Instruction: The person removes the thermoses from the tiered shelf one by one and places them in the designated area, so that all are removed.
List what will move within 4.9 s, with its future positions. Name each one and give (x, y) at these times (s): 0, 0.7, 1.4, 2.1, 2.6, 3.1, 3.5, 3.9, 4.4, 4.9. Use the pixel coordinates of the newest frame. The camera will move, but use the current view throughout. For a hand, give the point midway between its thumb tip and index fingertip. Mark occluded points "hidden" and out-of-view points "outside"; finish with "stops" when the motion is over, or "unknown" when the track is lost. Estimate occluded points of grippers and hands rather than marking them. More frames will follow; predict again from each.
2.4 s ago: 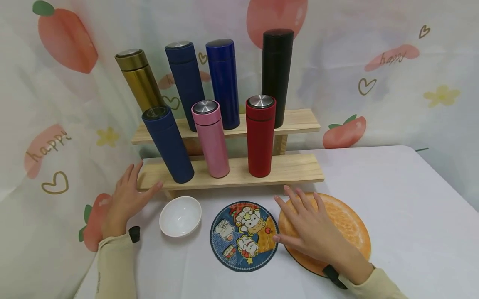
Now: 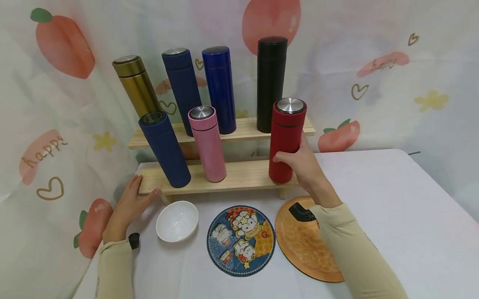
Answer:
red thermos: (285, 141) (340, 125) (331, 124) (323, 131) stops
right hand: (286, 143) (337, 127) (331, 124) (323, 132) (323, 135) (350, 111) (346, 94) (309, 99) (257, 113) (231, 140)

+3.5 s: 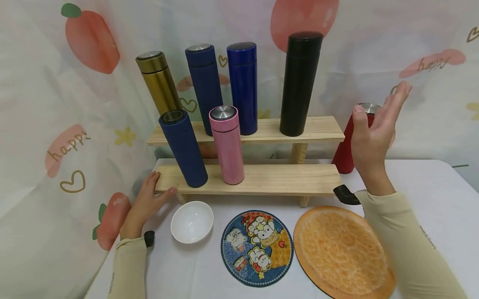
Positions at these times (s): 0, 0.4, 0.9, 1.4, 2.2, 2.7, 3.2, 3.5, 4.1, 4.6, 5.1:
pink thermos: (228, 145) (228, 145) (228, 145) (228, 145) (228, 146) (236, 146) (268, 133) (297, 127) (369, 115) (405, 114) (417, 122)
right hand: (390, 97) (344, 102) (283, 115) (252, 142) (239, 153) (245, 149) (275, 138) (301, 133) (363, 123) (397, 122) (411, 128)

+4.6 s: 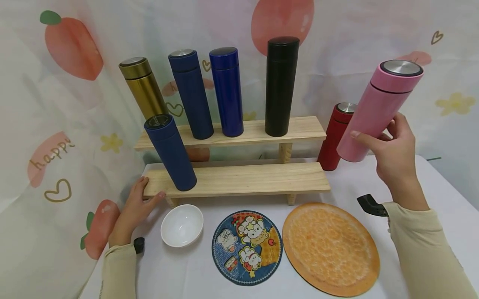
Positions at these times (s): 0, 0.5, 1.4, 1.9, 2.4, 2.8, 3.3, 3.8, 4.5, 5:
pink thermos: (376, 112) (388, 120) (374, 136) (367, 136) stops
right hand: (371, 120) (385, 125) (375, 140) (369, 139) (373, 137) (404, 104) (332, 99) (261, 112) (204, 139) (195, 146)

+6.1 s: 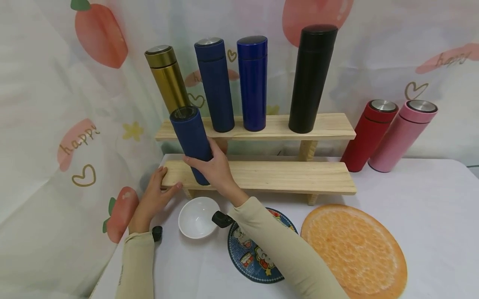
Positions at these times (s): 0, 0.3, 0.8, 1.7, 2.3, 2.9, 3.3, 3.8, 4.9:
navy thermos with dark lid: (194, 145) (205, 146) (231, 141) (303, 134) (342, 130) (375, 131) (402, 132) (432, 135) (472, 147)
right hand: (202, 145) (211, 147) (237, 143) (304, 134) (338, 129) (361, 131) (382, 131) (411, 133) (445, 144)

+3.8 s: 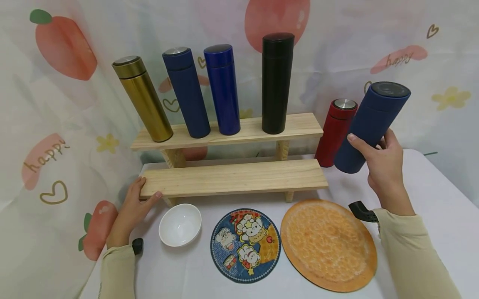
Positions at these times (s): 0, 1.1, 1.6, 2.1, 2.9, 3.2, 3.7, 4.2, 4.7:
navy thermos with dark lid: (370, 127) (403, 136) (400, 133) (394, 131) (392, 130) (399, 128) stops
right hand: (369, 128) (399, 136) (401, 132) (398, 130) (408, 127) (428, 106) (389, 87) (333, 86) (294, 88)

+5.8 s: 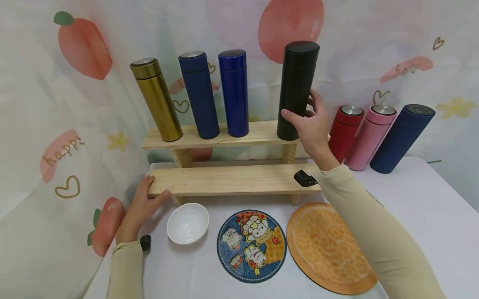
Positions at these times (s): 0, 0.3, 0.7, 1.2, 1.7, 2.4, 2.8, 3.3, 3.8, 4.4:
tall black thermos: (296, 91) (319, 92) (341, 98) (365, 108) (364, 133) (354, 148) (348, 152) stops
right hand: (302, 99) (322, 100) (345, 106) (366, 116) (368, 138) (359, 152) (352, 156) (358, 156) (376, 137) (303, 118)

